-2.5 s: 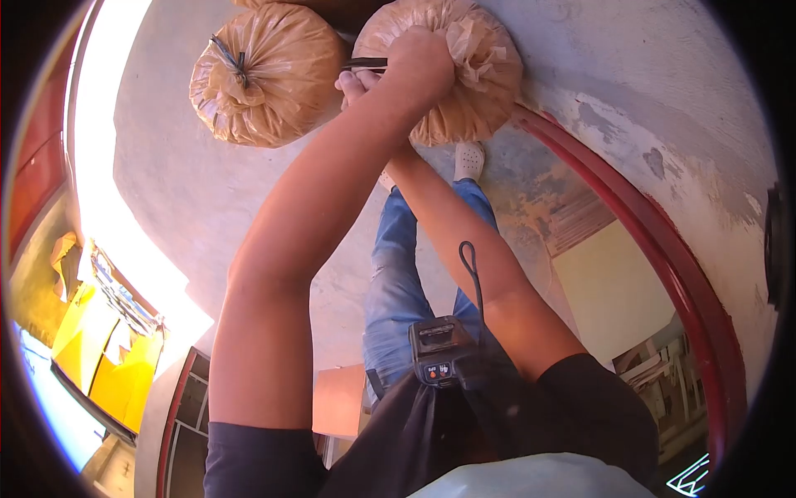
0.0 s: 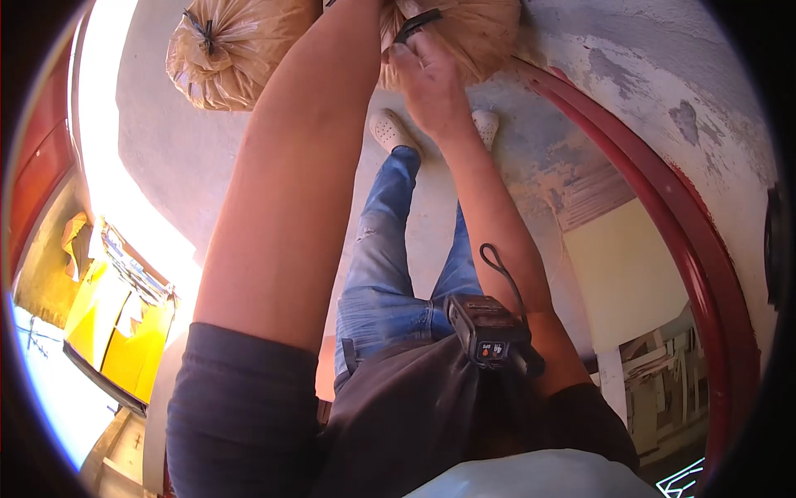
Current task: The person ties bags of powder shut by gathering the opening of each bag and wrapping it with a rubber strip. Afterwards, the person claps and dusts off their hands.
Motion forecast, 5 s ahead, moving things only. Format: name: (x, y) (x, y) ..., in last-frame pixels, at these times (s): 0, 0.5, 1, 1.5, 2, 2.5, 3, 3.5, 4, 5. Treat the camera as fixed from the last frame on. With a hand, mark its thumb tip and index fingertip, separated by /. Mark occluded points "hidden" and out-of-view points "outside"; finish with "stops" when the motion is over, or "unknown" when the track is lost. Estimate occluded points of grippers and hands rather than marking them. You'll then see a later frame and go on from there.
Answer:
tan plastic bag of powder: hidden (402, 17) (370, 43) (404, 30) (388, 32) (383, 34) (367, 36) (374, 36) (399, 32) (340, 23)
black rubber strip: hidden (328, 64) (363, 3) outside (387, 10) (389, 7) (376, 12) (376, 2) (428, 14) (356, 46)

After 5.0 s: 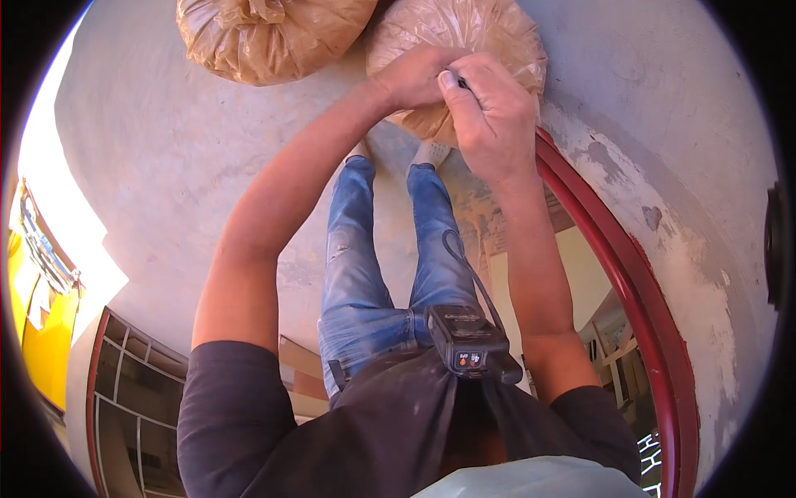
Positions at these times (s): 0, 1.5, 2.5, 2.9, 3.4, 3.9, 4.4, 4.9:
tan plastic bag of powder: (458, 52) (473, 77) (476, 67) (465, 75) (468, 73) (470, 72) (464, 71) (457, 69)
black rubber strip: (461, 82) (505, 116) (493, 87) (481, 91) (490, 80) (510, 79) (479, 76) (476, 73)
left hand: (468, 85)/(474, 72) (463, 65)/(460, 59) (466, 64)/(473, 55) (472, 69)/(469, 60) (471, 62)/(461, 55) (482, 58)/(482, 65) (473, 49)/(474, 63) (477, 76)/(465, 83)
right hand: (458, 77)/(457, 77) (470, 125)/(471, 125) (457, 108)/(464, 108) (498, 66)/(496, 59) (492, 67)/(493, 57) (504, 71)/(498, 65) (490, 67)/(495, 62) (495, 42)/(501, 32)

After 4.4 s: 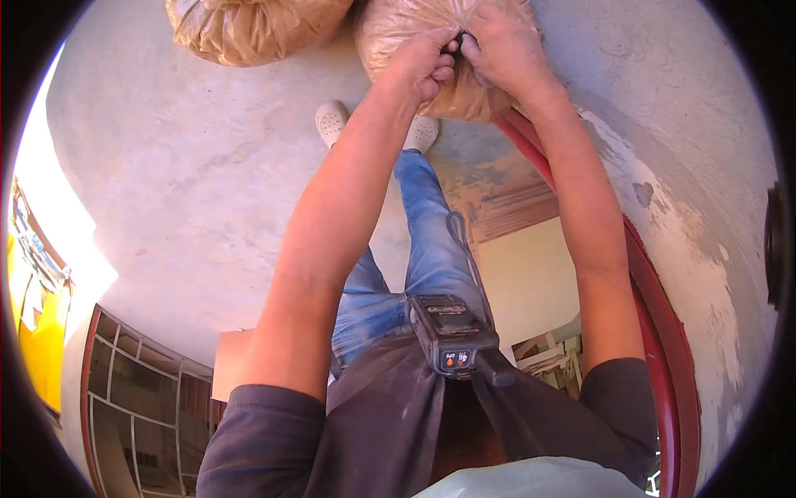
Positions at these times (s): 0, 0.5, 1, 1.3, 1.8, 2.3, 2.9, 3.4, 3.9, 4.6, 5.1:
tan plastic bag of powder: (448, 50) (438, 50) (437, 45) (446, 41) (440, 53) (455, 34) (461, 27) (435, 39) stops
black rubber strip: (456, 42) (460, 43) (448, 66) (451, 43) stops
left hand: (455, 26)/(456, 39) (459, 52)/(447, 60) (453, 88)/(442, 94) (294, 203)/(291, 202) (243, 332)/(247, 331) (249, 343)/(253, 339) (243, 331)/(249, 327) (202, 321)/(208, 315) (122, 261)/(128, 256) (92, 239)/(99, 234) (118, 275)/(138, 261)
right hand: (471, 42)/(477, 38) (478, 20)/(485, 11) (470, 27)/(479, 21) (473, 65)/(494, 42) (437, 87)/(446, 92) (496, 52)/(509, 47) (490, 7)/(480, 17) (600, 50)/(588, 66) (312, 140)/(338, 144) (291, 183)/(317, 175) unknown

